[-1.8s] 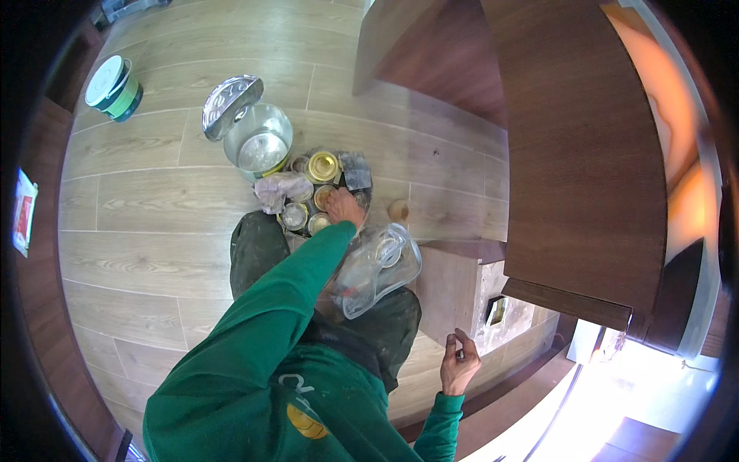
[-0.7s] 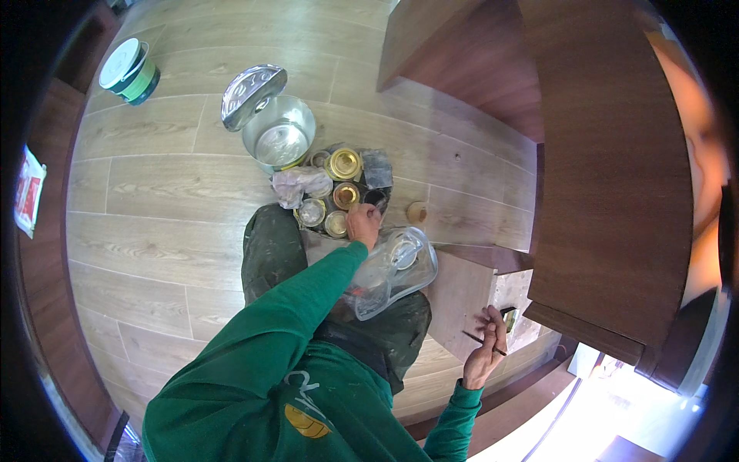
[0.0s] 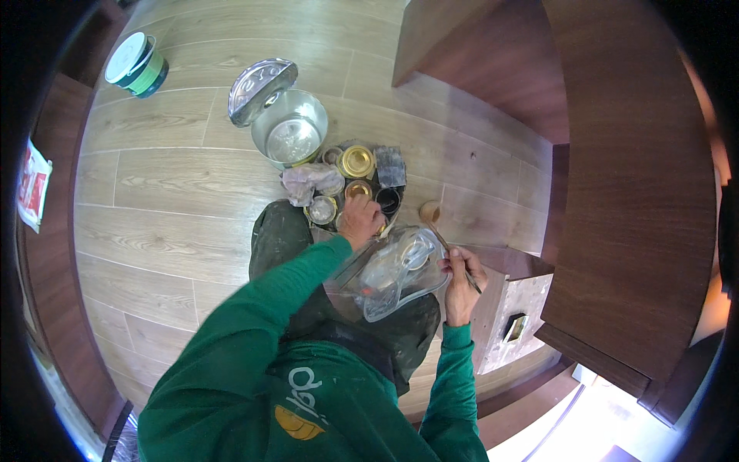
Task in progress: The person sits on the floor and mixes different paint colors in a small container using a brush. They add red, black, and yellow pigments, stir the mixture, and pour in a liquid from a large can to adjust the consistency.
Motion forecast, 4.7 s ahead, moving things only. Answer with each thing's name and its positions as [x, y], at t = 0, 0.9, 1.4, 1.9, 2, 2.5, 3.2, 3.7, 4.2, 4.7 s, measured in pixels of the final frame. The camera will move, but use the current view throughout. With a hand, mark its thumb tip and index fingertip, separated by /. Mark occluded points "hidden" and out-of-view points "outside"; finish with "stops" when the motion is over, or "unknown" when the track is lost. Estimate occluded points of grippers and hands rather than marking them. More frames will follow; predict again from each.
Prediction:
thin paintbrush: [457, 259] [423, 227] [410, 210] [407, 210] [407, 210] [403, 211] [429, 227] [481, 323] [511, 349] [503, 363]
left hand: [379, 216]/[375, 209] [366, 240]/[372, 234] [301, 256]/[300, 247] [298, 252]/[296, 245] [298, 252]/[297, 245] [298, 252]/[297, 244] [299, 248]/[297, 240] [394, 282]/[399, 265] [491, 336]/[511, 304] [481, 336]/[506, 306]
right hand: [455, 250]/[450, 248] [419, 224]/[418, 219] [409, 212]/[407, 208] [402, 213]/[401, 204] [401, 212]/[400, 203] [399, 213]/[398, 204] [447, 237]/[443, 229] [491, 347]/[489, 335] [511, 358]/[513, 350] [498, 371]/[503, 364]

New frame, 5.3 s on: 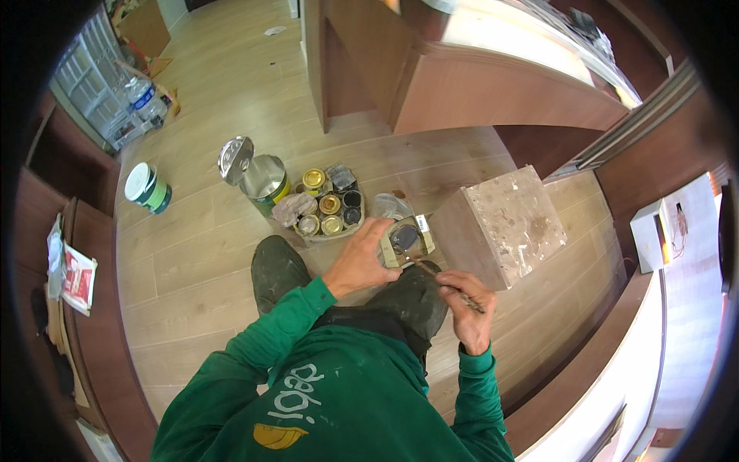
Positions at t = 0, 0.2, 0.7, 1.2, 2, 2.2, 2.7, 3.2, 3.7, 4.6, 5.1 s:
thin paintbrush: [446, 284] [423, 285] [408, 281] [416, 277] [418, 276] [422, 288] [431, 278] [430, 279] [431, 284] [438, 279] [439, 284]
small rectangular mixing container: [406, 240] [387, 243] [377, 244] [378, 240] [379, 245] [378, 244] [379, 239] [381, 246] [376, 252] [368, 238] [357, 224]
left hand: [398, 270]/[392, 219] [386, 274]/[373, 222] [376, 277]/[361, 226] [376, 275]/[359, 223] [382, 277]/[363, 226] [382, 275]/[364, 224] [380, 273]/[363, 221] [370, 278]/[364, 227] [365, 283]/[369, 230] [363, 273]/[351, 216] [362, 262]/[339, 205]
right hand: [445, 286]/[441, 275] [429, 294]/[425, 281] [420, 282]/[415, 271] [417, 280]/[413, 269] [420, 281]/[416, 269] [420, 281]/[414, 272] [431, 280]/[428, 272] [434, 283]/[426, 274] [434, 291]/[424, 283] [454, 293]/[450, 280] [454, 298]/[451, 284]

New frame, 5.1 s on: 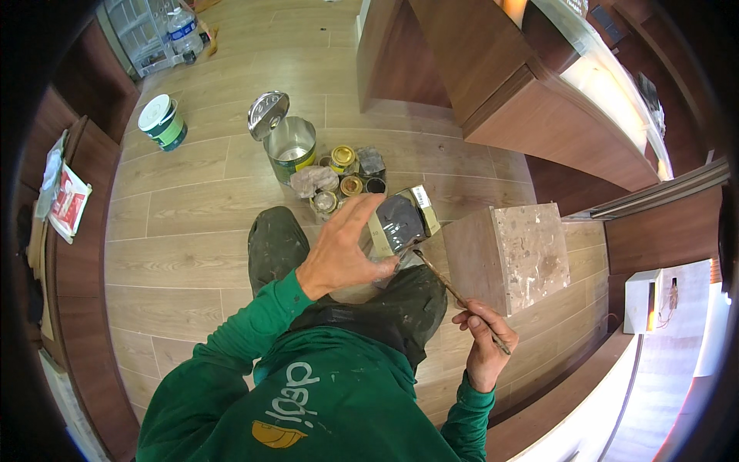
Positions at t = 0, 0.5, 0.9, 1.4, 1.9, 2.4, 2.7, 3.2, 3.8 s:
thin paintbrush: [462, 301] [465, 293] [425, 274] [420, 254] [406, 215] [392, 200] [395, 203] [399, 202] [390, 195]
small rectangular mixing container: [402, 221] [401, 219] [340, 211] [309, 190] [332, 206] [322, 200] stops
gold tin lid with red underside: [351, 185] [351, 185] [351, 185] [351, 185] [351, 185] [355, 191] [357, 194] [356, 191] [357, 198]
left hand: [390, 261]/[383, 194] [388, 257]/[379, 195] [338, 245]/[321, 193] [312, 215]/[294, 183] [324, 224]/[328, 194] [354, 200]/[350, 195] [359, 208]/[352, 203] [355, 201]/[354, 197] [359, 215]/[360, 211]
right hand: [473, 318]/[473, 304] [484, 302]/[474, 290] [434, 287]/[428, 276] [428, 261]/[424, 254] [409, 218]/[406, 213] [391, 200]/[388, 198] [396, 204]/[395, 201] [399, 203]/[396, 200] [391, 197]/[389, 193]

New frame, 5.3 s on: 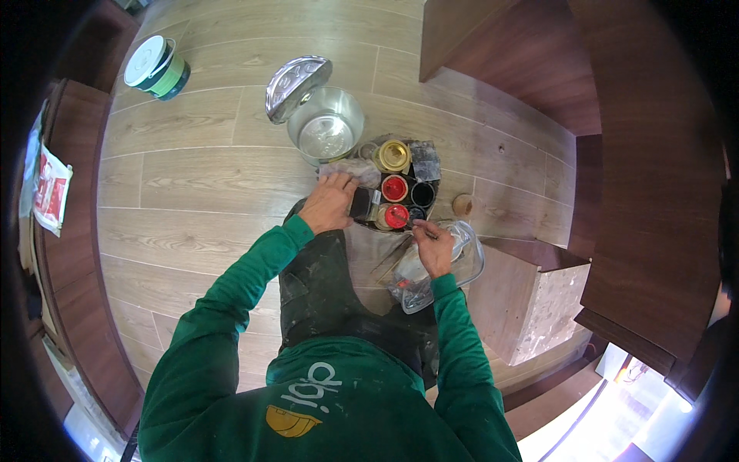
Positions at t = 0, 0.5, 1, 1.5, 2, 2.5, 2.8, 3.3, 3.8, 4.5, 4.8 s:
thin paintbrush: [420, 229] [413, 231] [419, 234] [477, 325] [443, 384] [447, 399] [450, 407] [443, 393] [444, 390] [467, 384] [452, 387]
small rectangular mixing container: [363, 204] [350, 202] [352, 200] [393, 276] [396, 344] [414, 354] [417, 341] [422, 331] [418, 321] [422, 318] [420, 314]
left hand: [348, 221]/[355, 181] [339, 223]/[338, 179] [342, 223]/[336, 179] [375, 305]/[376, 242] [374, 359]/[391, 320] [381, 367]/[409, 332] [387, 358]/[408, 318] [403, 352]/[403, 307] [402, 343]/[401, 296] [406, 343]/[401, 291] [402, 338]/[400, 290]
right hand: [417, 228]/[416, 222] [414, 231]/[414, 227] [424, 232]/[419, 231] [495, 336]/[487, 323] [456, 389]/[455, 378] [456, 403]/[457, 395] [457, 411]/[461, 402] [447, 402]/[450, 394] [447, 399]/[449, 390] [456, 392]/[463, 383] [447, 397]/[454, 389]

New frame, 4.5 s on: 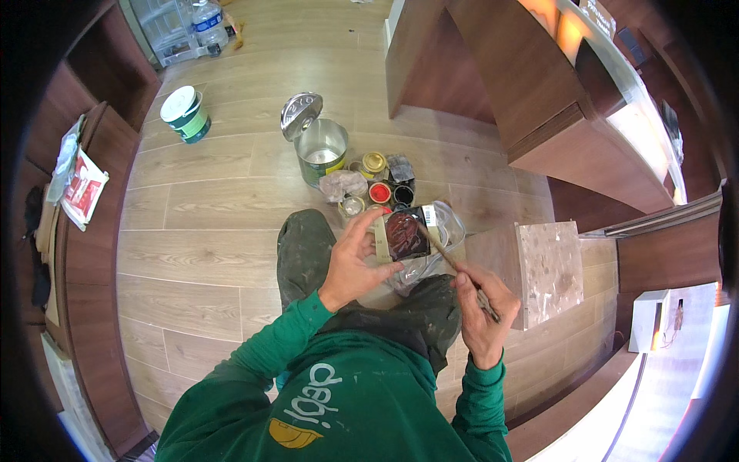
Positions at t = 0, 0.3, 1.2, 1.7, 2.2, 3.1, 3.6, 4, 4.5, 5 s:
thin paintbrush: [457, 270] [444, 275] [435, 292] [438, 283] [460, 279] [448, 288] [457, 277] [435, 288] [455, 286] [458, 280]
small rectangular mixing container: [405, 234] [402, 232] [404, 235] [406, 241] [393, 249] [399, 250] [399, 250] [392, 226] [390, 219] [394, 216]
left hand: [399, 269]/[382, 209] [395, 266]/[381, 207] [394, 268]/[386, 209] [390, 273]/[390, 210] [373, 275]/[393, 214] [379, 277]/[389, 220] [379, 278]/[388, 219] [381, 258]/[371, 201] [382, 251]/[369, 195] [387, 248]/[370, 192]
right hand: [451, 283]/[453, 270] [444, 292]/[447, 278] [446, 293]/[445, 280] [442, 288]/[441, 276] [459, 290]/[453, 279] [447, 289]/[447, 282] [450, 289]/[448, 279] [441, 302]/[440, 289] [458, 295]/[456, 282] [472, 286]/[461, 279]

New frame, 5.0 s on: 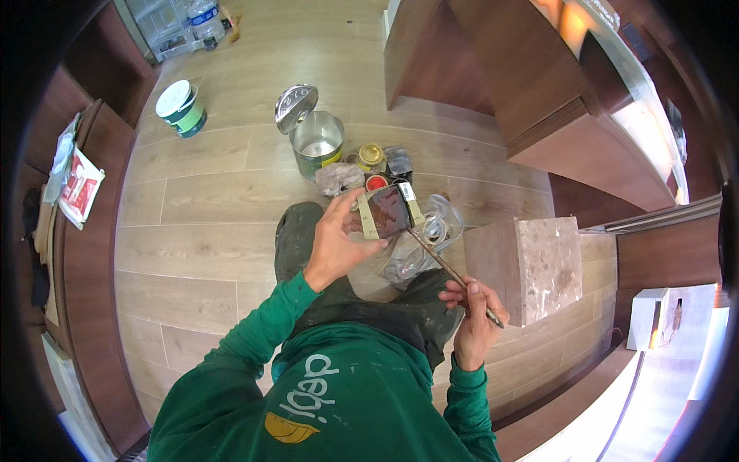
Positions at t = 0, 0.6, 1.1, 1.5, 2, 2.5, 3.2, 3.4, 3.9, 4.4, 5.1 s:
thin paintbrush: [455, 277] [478, 305] [539, 351] [517, 332] [444, 257] [433, 239] [409, 217] [388, 207] [365, 209] [364, 212] [395, 210]
small rectangular mixing container: [389, 211] [446, 226] [536, 262] stops
left hand: [382, 243]/[364, 186] [428, 254]/[417, 197] [520, 277]/[526, 236] [428, 246]/[421, 220] [319, 264]/[306, 262] [351, 211]/[353, 198] [351, 208]/[354, 198] [347, 215]/[348, 210] [344, 218]/[347, 211] [345, 217]/[347, 210] [346, 208]/[348, 199]
right hand: [469, 283]/[458, 276] [481, 319]/[482, 309] [545, 381]/[542, 372] [527, 361]/[523, 350] [463, 265]/[455, 259] [446, 240]/[439, 239] [413, 215]/[410, 214] [388, 205]/[386, 206] [360, 205]/[363, 204] [360, 206]/[362, 209] [422, 213]/[415, 215]

